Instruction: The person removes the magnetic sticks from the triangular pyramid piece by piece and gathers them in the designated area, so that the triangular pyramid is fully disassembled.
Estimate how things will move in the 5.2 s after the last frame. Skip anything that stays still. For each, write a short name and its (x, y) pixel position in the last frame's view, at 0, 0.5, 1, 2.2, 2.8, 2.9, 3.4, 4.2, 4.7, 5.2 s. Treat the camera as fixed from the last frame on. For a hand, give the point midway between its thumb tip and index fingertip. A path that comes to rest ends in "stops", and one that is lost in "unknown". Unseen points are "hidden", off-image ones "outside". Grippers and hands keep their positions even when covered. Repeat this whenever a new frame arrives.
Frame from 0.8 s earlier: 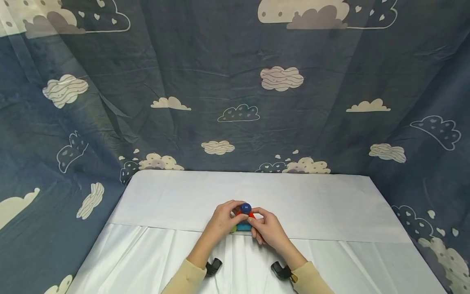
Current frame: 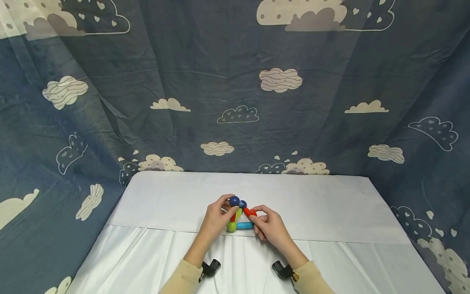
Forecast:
dark blue magnetic ball: (234, 201) (222, 200) (217, 206) (229, 214) (232, 219) (233, 220) stops
red magnetic stick: (234, 216) (227, 213) (224, 216) (238, 225) (242, 228) (243, 230) (243, 229) (244, 229) stops
light blue magnetic stick: hidden (232, 203) (230, 206) (241, 213) (245, 217) (245, 218) (246, 214) (249, 213) stops
dark blue magnetic ball: (242, 205) (242, 205) (241, 205) (253, 210) (255, 213) (255, 213) (256, 212) (260, 212) stops
yellow-green magnetic stick: (238, 215) (238, 215) (237, 215) (250, 223) (253, 229) (254, 229) (257, 227) (258, 227) (260, 219) (262, 218)
green magnetic ball: (231, 226) (231, 226) (232, 227) (247, 234) (252, 238) (252, 240) (254, 238) (256, 237) (259, 233) (261, 233)
light blue magnetic stick: (245, 225) (245, 225) (245, 225) (260, 232) (262, 236) (262, 236) (265, 235) (264, 234) (266, 232) (277, 226)
dark blue magnetic ball: (256, 224) (256, 224) (257, 224) hidden hidden hidden hidden hidden (283, 226) (284, 224)
red magnetic stick: (248, 212) (248, 212) (249, 215) hidden hidden hidden hidden hidden (272, 219) (273, 217)
red magnetic stick: (253, 214) (264, 217) (270, 227) hidden (294, 235) (295, 235) (297, 235) (298, 235) (296, 231) (297, 227)
left hand: (244, 201) (231, 198) (226, 203) (239, 213) (246, 220) (246, 221) stops
right hand: (256, 213) (270, 216) (278, 229) (255, 207) (251, 215) (251, 215) (253, 213) (259, 213) (256, 229) (258, 230)

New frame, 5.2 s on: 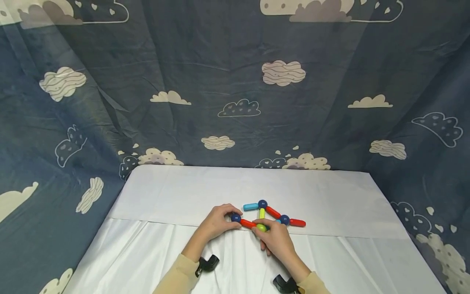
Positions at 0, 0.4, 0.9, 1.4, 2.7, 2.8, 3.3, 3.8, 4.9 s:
dark blue magnetic ball: (236, 217) (236, 216) (232, 206) (191, 181) (177, 186) stops
red magnetic stick: (248, 224) (248, 223) (249, 223) (249, 224) (248, 224) (249, 224) (249, 223) (249, 223) (235, 191)
light blue magnetic stick: (250, 207) (250, 206) (251, 206) (251, 206) (251, 207) (251, 206) (252, 206) (252, 204) (265, 200)
dark blue magnetic ball: (262, 204) (262, 204) (263, 204) (263, 204) (263, 204) (263, 204) (264, 203) (263, 202) (276, 201)
yellow-green magnetic stick: (262, 213) (262, 213) (262, 213) (262, 213) (262, 213) (262, 213) (263, 213) (263, 211) (273, 208)
dark blue magnetic ball: (285, 220) (284, 219) (285, 219) (285, 220) (285, 219) (285, 219) (285, 220) (286, 218) (294, 221)
red magnetic stick: (273, 212) (273, 212) (274, 212) (274, 212) (274, 212) (274, 212) (275, 212) (275, 210) (285, 211)
red magnetic stick: (297, 222) (298, 222) (298, 223) (298, 223) (298, 223) (299, 223) (299, 224) (298, 221) (307, 229)
left hand: (249, 218) (248, 216) (242, 204) (200, 180) (191, 179) (202, 183) (253, 220) (255, 222) (239, 189)
right hand: (259, 224) (259, 224) (259, 224) (259, 225) (259, 225) (259, 225) (260, 224) (262, 225) (269, 219)

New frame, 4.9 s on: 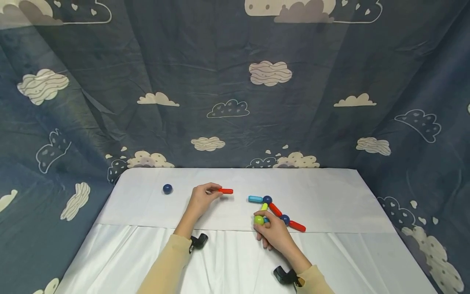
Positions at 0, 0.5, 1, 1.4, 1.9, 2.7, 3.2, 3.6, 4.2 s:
red magnetic stick: (226, 191) (224, 181) stops
light blue magnetic stick: (256, 199) (255, 199) (255, 199) (255, 199) (254, 200) (239, 211) (241, 213) stops
dark blue magnetic ball: (267, 200) (267, 200) (267, 200) (267, 200) (267, 200) (252, 210) (253, 212) (255, 213) (256, 215)
yellow-green magnetic stick: (264, 207) (264, 206) (264, 206) (264, 207) (263, 207) (250, 219) (252, 224) (253, 227) (253, 228)
green magnetic ball: (258, 220) (258, 220) (259, 220) (258, 220) (258, 220) (249, 234) (251, 238) (250, 241) (250, 242)
light blue magnetic stick: (266, 220) (266, 219) (266, 219) (266, 219) (266, 220) (257, 231) (263, 233) (264, 237) (264, 239)
dark blue magnetic ball: (285, 220) (285, 219) (285, 219) (284, 219) (285, 220) (274, 224) (275, 231) (276, 236) (277, 237)
red magnetic stick: (275, 210) (276, 209) (275, 209) (275, 210) (275, 210) (262, 217) (262, 220) (265, 226) (266, 227)
red magnetic stick: (297, 226) (298, 226) (297, 226) (297, 226) (297, 226) (287, 228) hidden hidden hidden
left hand: (230, 190) (228, 180) (227, 180) (227, 179) (231, 188) (245, 210) (247, 213) stops
right hand: (260, 219) (260, 219) (260, 218) (260, 219) (259, 219) (250, 234) (263, 210) stops

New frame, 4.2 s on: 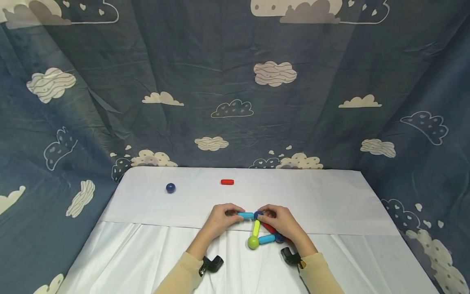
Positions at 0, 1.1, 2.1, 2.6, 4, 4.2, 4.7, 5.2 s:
light blue magnetic stick: (246, 216) (227, 183) stops
dark blue magnetic ball: (258, 215) (258, 215) (258, 215) (258, 215) (247, 219) (243, 217) (238, 213) (236, 210)
yellow-green magnetic stick: (256, 229) (256, 228) (256, 229) (256, 229) (252, 233) (250, 230) (248, 222) (248, 216)
green magnetic ball: (253, 243) (253, 242) (253, 242) (253, 242) (257, 248) (259, 242) (259, 231) (260, 220)
light blue magnetic stick: (267, 239) (267, 238) (266, 239) (267, 239) (266, 238) (269, 234) (267, 225) (269, 207)
dark blue magnetic ball: (280, 238) (279, 238) (279, 238) (279, 238) hidden hidden hidden (272, 201)
red magnetic stick: (269, 228) (269, 227) (270, 227) (269, 227) (261, 218) (264, 214) (263, 206) (261, 198)
red magnetic stick: hidden (289, 240) (289, 241) (288, 240) hidden hidden hidden (283, 199)
left hand: (251, 213) (231, 182) (230, 184) (238, 188) (255, 217) (252, 215) (248, 211) (246, 209)

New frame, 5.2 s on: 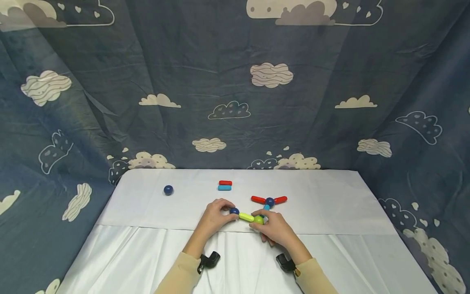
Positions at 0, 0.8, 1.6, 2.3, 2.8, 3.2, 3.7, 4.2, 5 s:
dark blue magnetic ball: (234, 212) (236, 215) (236, 217) (233, 213) (213, 194) (172, 181) (155, 189) stops
left hand: (244, 210) (245, 214) (245, 215) (242, 210) (220, 192) (180, 180) (161, 187) (164, 187) (181, 178)

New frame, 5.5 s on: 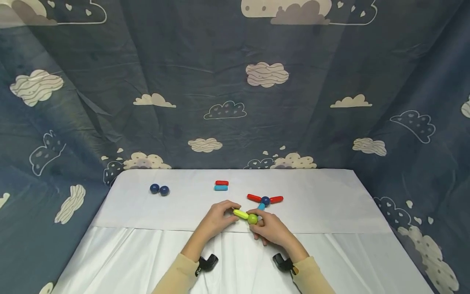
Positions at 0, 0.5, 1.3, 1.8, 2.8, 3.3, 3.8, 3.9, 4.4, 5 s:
yellow-green magnetic stick: (241, 214) (239, 215) (238, 213) (223, 199) (221, 192) stops
dark blue magnetic ball: (265, 201) (265, 202) (280, 207) (280, 207) (280, 208) (279, 208) (280, 205) hidden hidden hidden
red magnetic stick: (254, 198) (254, 198) (271, 200) (271, 200) (271, 200) (271, 200) (270, 199) (271, 199) (264, 202) (262, 203)
red magnetic stick: (276, 199) (276, 201) (292, 214) (292, 214) (291, 214) (292, 214) (295, 215) (296, 215) (289, 220) (288, 218)
left hand: (246, 211) (246, 212) (244, 211) (227, 197) (223, 191) (224, 191) (232, 197) (238, 202) (257, 216) (257, 217)
right hand: (254, 219) (255, 218) (262, 214) (262, 214) (262, 214) (262, 214) (270, 212) (270, 213) (262, 215) (262, 215)

